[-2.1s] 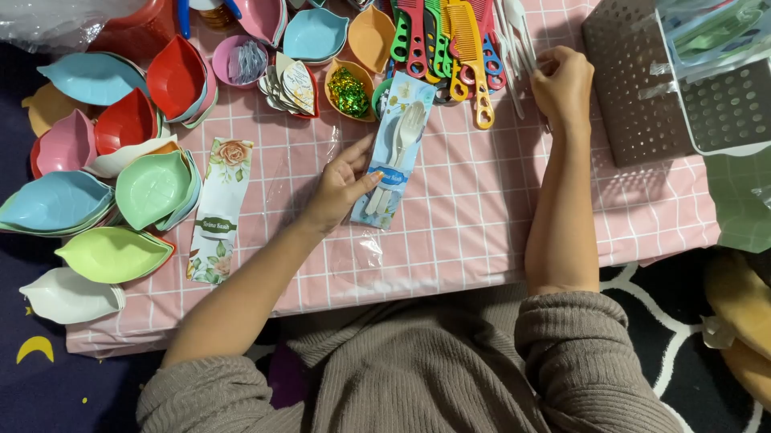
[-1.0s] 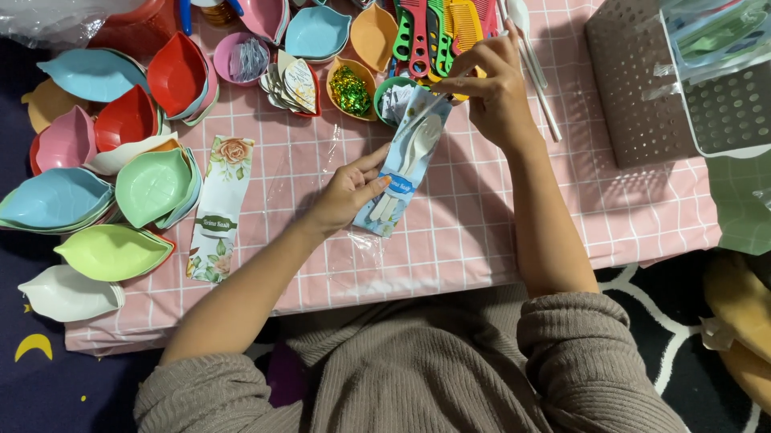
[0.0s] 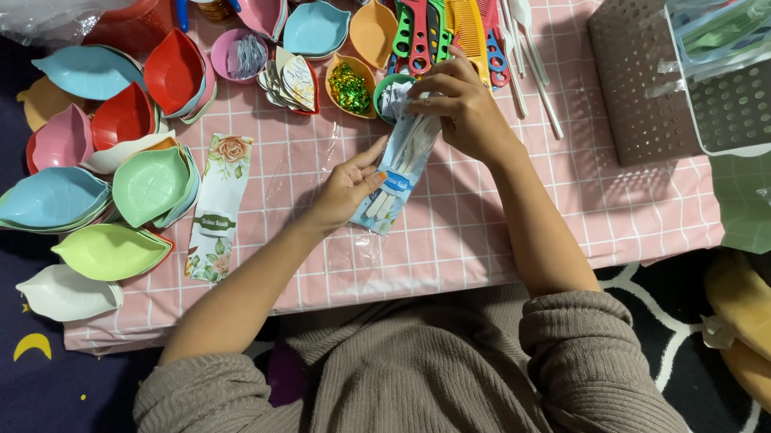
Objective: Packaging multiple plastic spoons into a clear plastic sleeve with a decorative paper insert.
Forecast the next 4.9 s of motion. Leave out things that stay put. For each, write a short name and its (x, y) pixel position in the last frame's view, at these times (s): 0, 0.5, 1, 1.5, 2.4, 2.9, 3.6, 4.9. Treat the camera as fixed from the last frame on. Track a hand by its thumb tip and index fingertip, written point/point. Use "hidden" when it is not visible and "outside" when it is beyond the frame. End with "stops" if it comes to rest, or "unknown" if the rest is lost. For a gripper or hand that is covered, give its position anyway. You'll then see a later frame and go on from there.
clear cutlery sleeve with blue paper insert: (396, 166) (394, 163) (397, 152) (390, 145) (397, 150) (409, 166) (408, 168) (404, 163)
white plastic chopstick: (400, 150) (390, 155) (392, 146) (384, 143) (391, 145) hidden hidden hidden
white plastic chopstick: (541, 88) (541, 88) (541, 88) (542, 89) (558, 31) (491, 60) (439, 106) (421, 120)
left hand: (385, 175)/(386, 137) (382, 173)/(384, 143) (382, 170)/(381, 133) (376, 164)/(373, 128) (382, 173)/(382, 133) (391, 185)/(399, 147) (390, 184)/(395, 149) (381, 190)/(381, 131)
right hand: (419, 103)/(406, 106) (437, 89)/(404, 97) (477, 63)/(455, 48) (532, 107)/(553, 101) (549, 29)/(535, 28) (502, 41)/(510, 28) (453, 74)/(450, 73) (443, 74)/(435, 63)

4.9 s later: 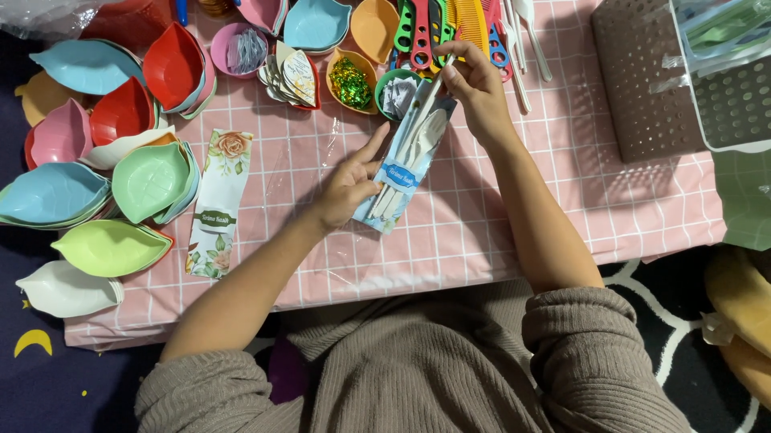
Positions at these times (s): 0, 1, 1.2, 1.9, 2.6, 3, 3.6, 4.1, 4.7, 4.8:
clear cutlery sleeve with blue paper insert: (405, 158) (398, 153) (397, 152) (396, 151) (397, 149) (390, 144) (382, 160) (381, 162) (385, 156) (385, 155)
white plastic chopstick: (423, 113) (399, 137) (397, 139) (392, 139) (391, 138) (383, 142) hidden hidden hidden hidden
left hand: (382, 184)/(381, 124) (384, 173)/(382, 125) (385, 173)/(382, 124) (383, 171)/(380, 122) (384, 171)/(380, 122) (381, 166)/(379, 129) (383, 161)/(376, 134) (382, 161)/(377, 142) (384, 171)/(376, 131) (383, 170)/(370, 129)
right hand: (445, 66)/(437, 55) (425, 82)/(422, 70) (424, 85)/(422, 75) (421, 89)/(415, 77) (418, 89)/(413, 80) (410, 96)/(403, 76) (395, 110)/(385, 100) (393, 111)/(398, 118) (397, 105)/(409, 111) (397, 106)/(405, 110)

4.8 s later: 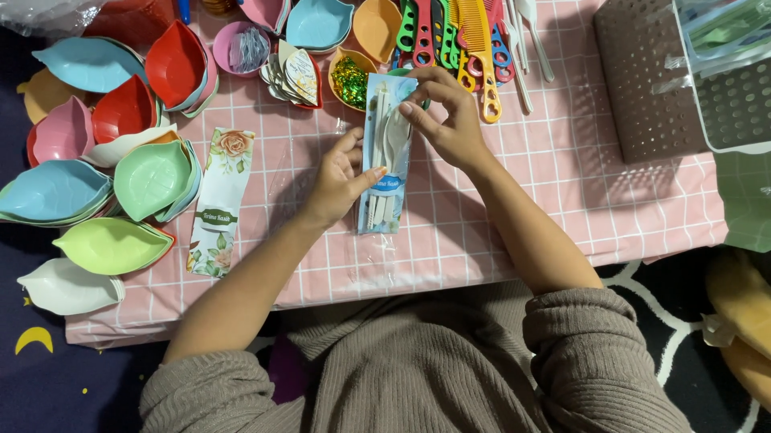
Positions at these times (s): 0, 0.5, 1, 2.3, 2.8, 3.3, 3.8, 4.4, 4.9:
clear cutlery sleeve with blue paper insert: (387, 154) (386, 155) (381, 176) (389, 172) (389, 175) (389, 169) (392, 167) (391, 208) (384, 205)
left hand: (385, 169)/(372, 128) (386, 169)/(376, 132) (383, 169)/(372, 128) (394, 179)/(391, 145) (394, 180)/(391, 142) (391, 173)/(392, 141) (391, 171)/(391, 141) (367, 142)/(370, 134) (358, 133)/(362, 146)
right hand: (400, 105)/(408, 109) (396, 105)/(403, 95) (398, 107)/(388, 101) (417, 97)/(423, 97) (420, 95)/(429, 94) (414, 102)/(419, 79) (482, 50)/(479, 44) (380, 135)/(387, 147) (384, 125)/(384, 136)

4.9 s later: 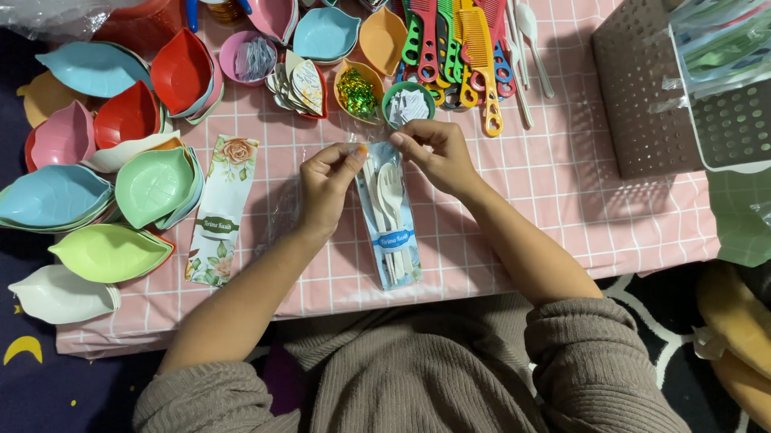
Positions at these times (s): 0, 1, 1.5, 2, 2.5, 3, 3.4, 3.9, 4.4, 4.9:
clear cutlery sleeve with blue paper insert: (389, 215) (402, 221) (401, 210) (403, 196) (389, 169) (395, 137) (397, 133) (405, 126) (403, 126) (382, 171)
left hand: (365, 143)/(368, 156) (366, 147)/(363, 132) (356, 142)/(359, 129) (387, 170)/(386, 141) (380, 166)/(362, 116) (390, 179)/(339, 107) (395, 182)/(354, 110) (401, 209)/(397, 161) (395, 199)/(394, 167) (361, 153)/(342, 108)
right hand: (391, 136)/(389, 146) (390, 143)/(395, 96) (399, 131)/(403, 93) (420, 116)/(413, 103) (387, 155)/(401, 89) (404, 125)/(418, 88) (407, 121)/(422, 91) (417, 111)/(434, 83) (413, 120)/(431, 83) (383, 156)/(393, 89)

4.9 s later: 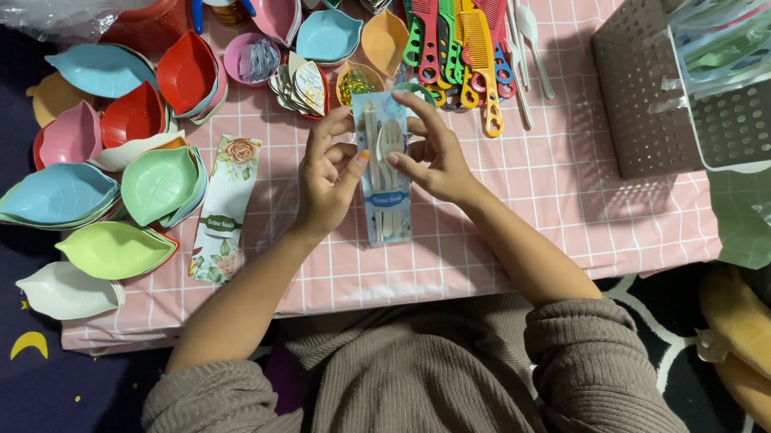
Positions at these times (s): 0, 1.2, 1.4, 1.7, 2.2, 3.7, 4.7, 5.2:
clear cutlery sleeve with blue paper insert: (383, 170) (386, 190) (387, 189) (389, 204) stops
left hand: (363, 152)/(344, 107) (364, 146)/(357, 116) (364, 147)/(359, 116) (370, 155)/(358, 107) (373, 153)/(370, 128) (352, 142)/(360, 143) (349, 145)/(356, 141) (357, 144)/(357, 138)
right hand: (384, 155)/(394, 89) (383, 155)/(378, 104) (394, 141)/(387, 106) (409, 125)/(417, 83) (396, 139)/(395, 114) (398, 137)/(394, 134) (400, 132)/(401, 135) (398, 134)/(401, 137)

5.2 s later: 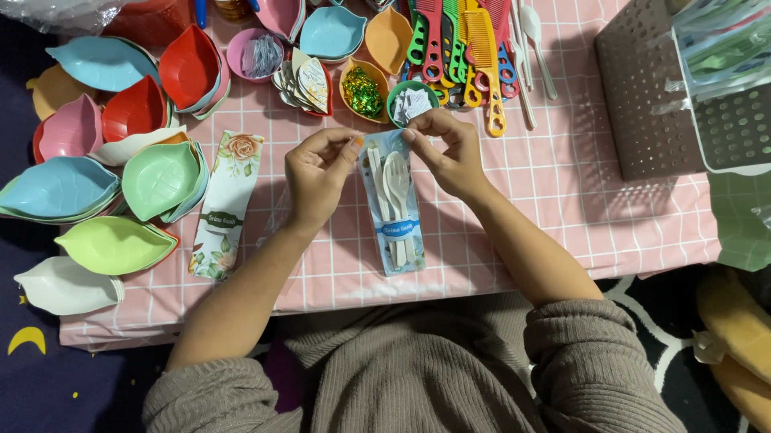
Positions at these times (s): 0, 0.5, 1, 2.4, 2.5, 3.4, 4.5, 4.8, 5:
clear cutlery sleeve with blue paper insert: (392, 202) (385, 203) (403, 203) (745, 31) (732, 35) (735, 41) (748, 45) stops
left hand: (362, 141)/(362, 136) (356, 136)/(357, 132) (369, 140)/(368, 135) (392, 164)/(394, 160) (392, 164)/(394, 161) (394, 165)/(395, 160) (418, 169)/(415, 171) (403, 113)/(402, 112) (313, 146)/(314, 142)
right hand: (403, 132)/(405, 135) (398, 139)/(401, 135) (409, 138)/(412, 135) outside outside outside (523, 80)/(531, 62) stops

